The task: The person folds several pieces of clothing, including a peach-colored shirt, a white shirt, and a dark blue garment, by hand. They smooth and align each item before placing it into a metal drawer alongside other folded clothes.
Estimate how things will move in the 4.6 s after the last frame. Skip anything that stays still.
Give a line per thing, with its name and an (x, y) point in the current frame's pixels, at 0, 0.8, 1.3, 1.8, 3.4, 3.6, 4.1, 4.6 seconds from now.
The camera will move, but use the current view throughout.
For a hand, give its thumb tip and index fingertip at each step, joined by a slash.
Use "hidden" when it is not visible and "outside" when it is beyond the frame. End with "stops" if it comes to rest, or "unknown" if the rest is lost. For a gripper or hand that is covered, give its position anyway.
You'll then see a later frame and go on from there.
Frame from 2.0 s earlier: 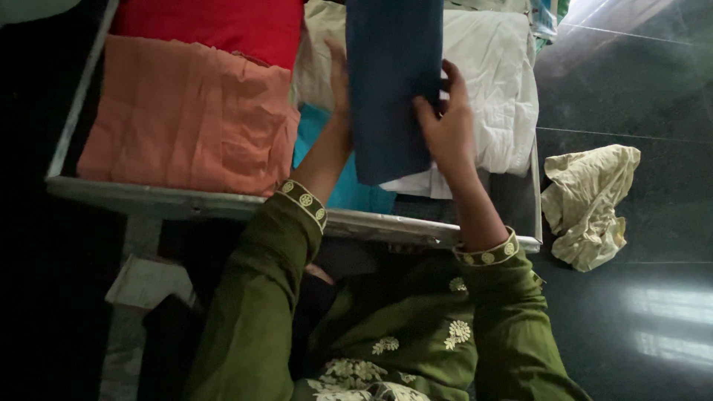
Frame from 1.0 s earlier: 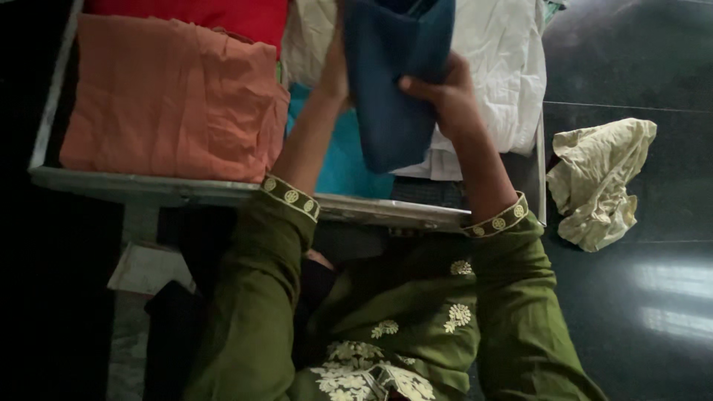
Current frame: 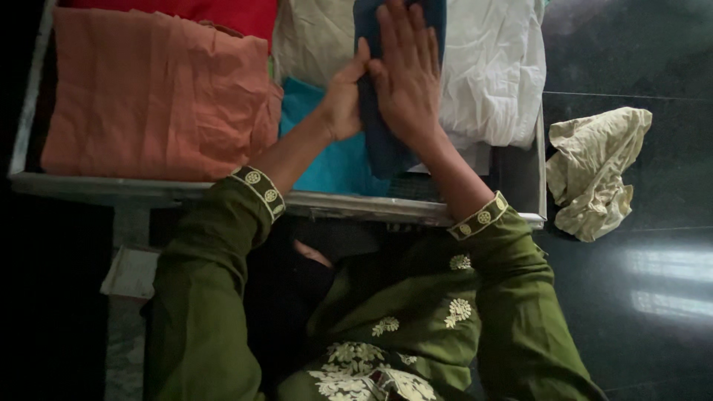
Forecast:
dark blue folded garment: (396, 78) (405, 69) (412, 124) (414, 185) (366, 161) stops
white folded shirt: (485, 58) (485, 58) (485, 58) (485, 58) (466, 67) (471, 56) (473, 51) (467, 56)
left hand: (361, 44)/(403, 47) (379, 40)/(371, 29) (337, 22)/(357, 33) (398, 137)/(382, 132) (475, 67)/(478, 23) (461, 83)/(465, 37) (459, 91)/(463, 43) (417, 120)/(439, 93)
right hand: (374, 64)/(389, 12) (422, 56)/(425, 48) (423, 131)/(416, 101) (403, 187)/(392, 165) (470, 39)/(486, 3) (469, 40)/(481, 3) (467, 43)/(487, 7) (472, 39)/(485, 3)

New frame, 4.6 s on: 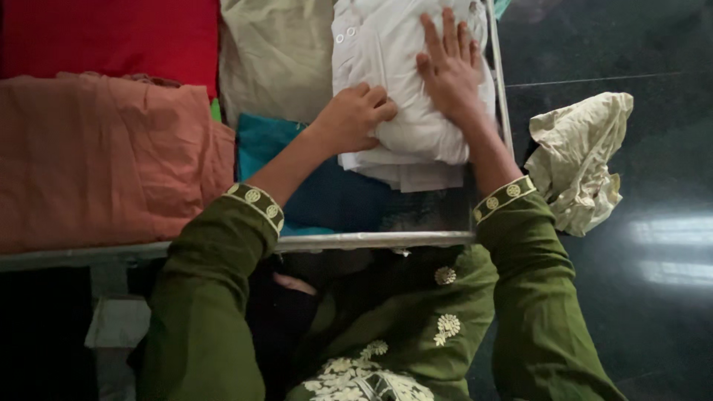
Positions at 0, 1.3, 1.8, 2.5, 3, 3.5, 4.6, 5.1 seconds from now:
white folded shirt: (412, 76) (416, 56) stops
left hand: (377, 143)/(393, 114) (296, 40)/(276, 9) (291, 55)/(273, 19) (288, 44)/(273, 29) (78, 46)/(68, 64) (31, 43)/(28, 52) (111, 59)/(95, 71) (93, 40)/(84, 59)
right hand: (420, 55)/(427, 18) (336, 48)/outside (283, 29)/outside (252, 33)/outside (196, 84)/(206, 82) (212, 94)/(219, 81) (194, 122)/(183, 97) (203, 136)/(149, 113)

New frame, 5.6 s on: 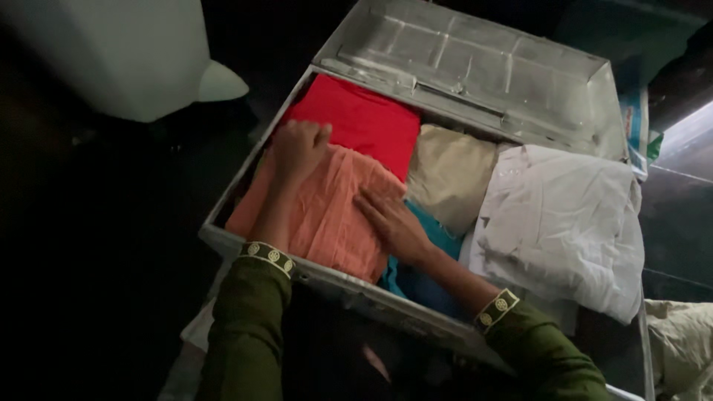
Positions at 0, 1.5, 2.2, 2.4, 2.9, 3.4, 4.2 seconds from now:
white folded shirt: (563, 226) (563, 226) (563, 226) (563, 226) (563, 226) (560, 238) (551, 235)
left hand: (326, 128)/(315, 139) (363, 156)/(353, 137) (408, 212)/(410, 185) (401, 208)/(398, 190) (410, 217)/(408, 185) (488, 243)/(494, 210) (480, 279)/(503, 241)
right hand: (376, 225)/(358, 197) (384, 202)/(383, 172) (417, 175)/(427, 145) (401, 167)/(408, 146) (454, 188)/(463, 161) (498, 193)/(513, 170) (562, 192)/(570, 181)

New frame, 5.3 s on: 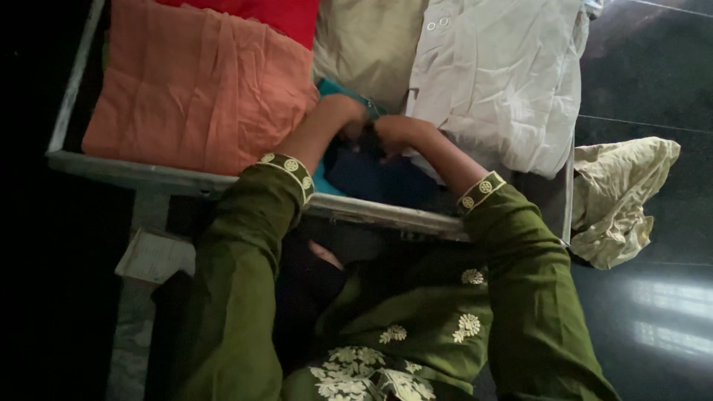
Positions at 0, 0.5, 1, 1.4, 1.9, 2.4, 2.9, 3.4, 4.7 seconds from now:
dark blue folded garment: (379, 175) (366, 157) (369, 166) (367, 169) stops
white folded shirt: (498, 78) (498, 78) (498, 78) (498, 78) (498, 78) (489, 79) (481, 81) stops
left hand: (354, 153)/(351, 137) (340, 99)/(344, 86) (357, 106)/(347, 91) (326, 5)/outside (330, 19)/outside (470, 117)/(483, 67) (454, 104)/(439, 101) (449, 109)/(440, 101) (419, 150)/(458, 77)
right hand: (386, 164)/(381, 150) (377, 123)/(376, 112) (346, 185)/(355, 164) (346, 171)/(352, 167) (390, 97)/(381, 92) (509, 27)/outside (530, 48)/(542, 51) (486, 90)/(503, 102) (513, 28)/(528, 14)

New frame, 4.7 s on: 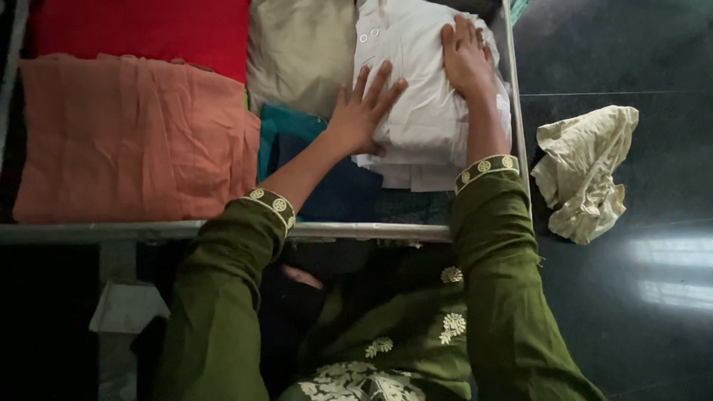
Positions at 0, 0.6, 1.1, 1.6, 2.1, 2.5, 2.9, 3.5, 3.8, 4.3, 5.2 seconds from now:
white folded shirt: (429, 84) (430, 73) (424, 75) (436, 71) (436, 71) (436, 71) (436, 71) (436, 71) (436, 71) (436, 71) (424, 75)
left hand: (380, 157)/(402, 81) (326, 69)/(311, 30) (319, 82)/(304, 46) (316, 98)/(309, 56) (315, 83)/(312, 61) (317, 77)/(312, 55) (321, 78)/(318, 66) (319, 80)/(317, 76) (304, 69)/(303, 69) unknown
right hand: (447, 27)/(461, 12) (461, 23)/(470, 7) (458, 26)/(469, 11) outside (289, 28)/outside outside (198, 52)/(178, 14) (204, 55)/(185, 16) outside outside (405, 53)/(413, 17)

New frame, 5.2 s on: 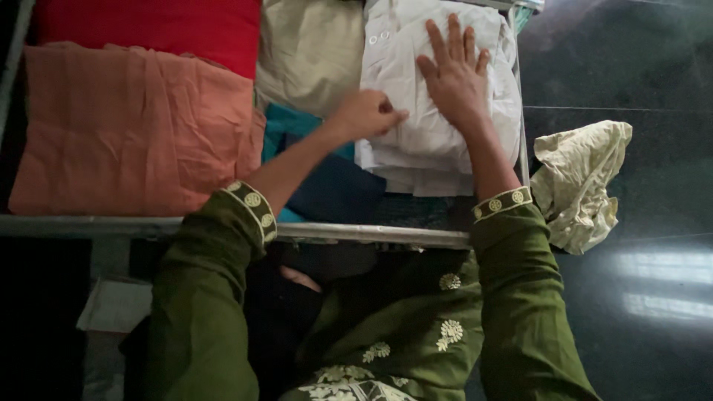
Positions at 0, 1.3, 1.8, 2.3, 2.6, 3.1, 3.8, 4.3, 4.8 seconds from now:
left hand: (405, 115)/(387, 119) (382, 115)/(382, 126) (385, 107)/(373, 101) (410, 137)/(423, 96) (406, 141)/(416, 97) (407, 143)/(417, 99) (306, 52)/(292, 23) (291, 50)/(291, 21) (306, 61)/(296, 28)
right hand: (421, 60)/(431, 23) (427, 58)/(432, 25) (377, 92)/(386, 51) (473, 49)/(495, 23) (501, 70)/(513, 65) (511, 37)/(521, 25) (469, 45)/(480, 23) (398, 65)/(399, 35) (328, 99)/(316, 77)

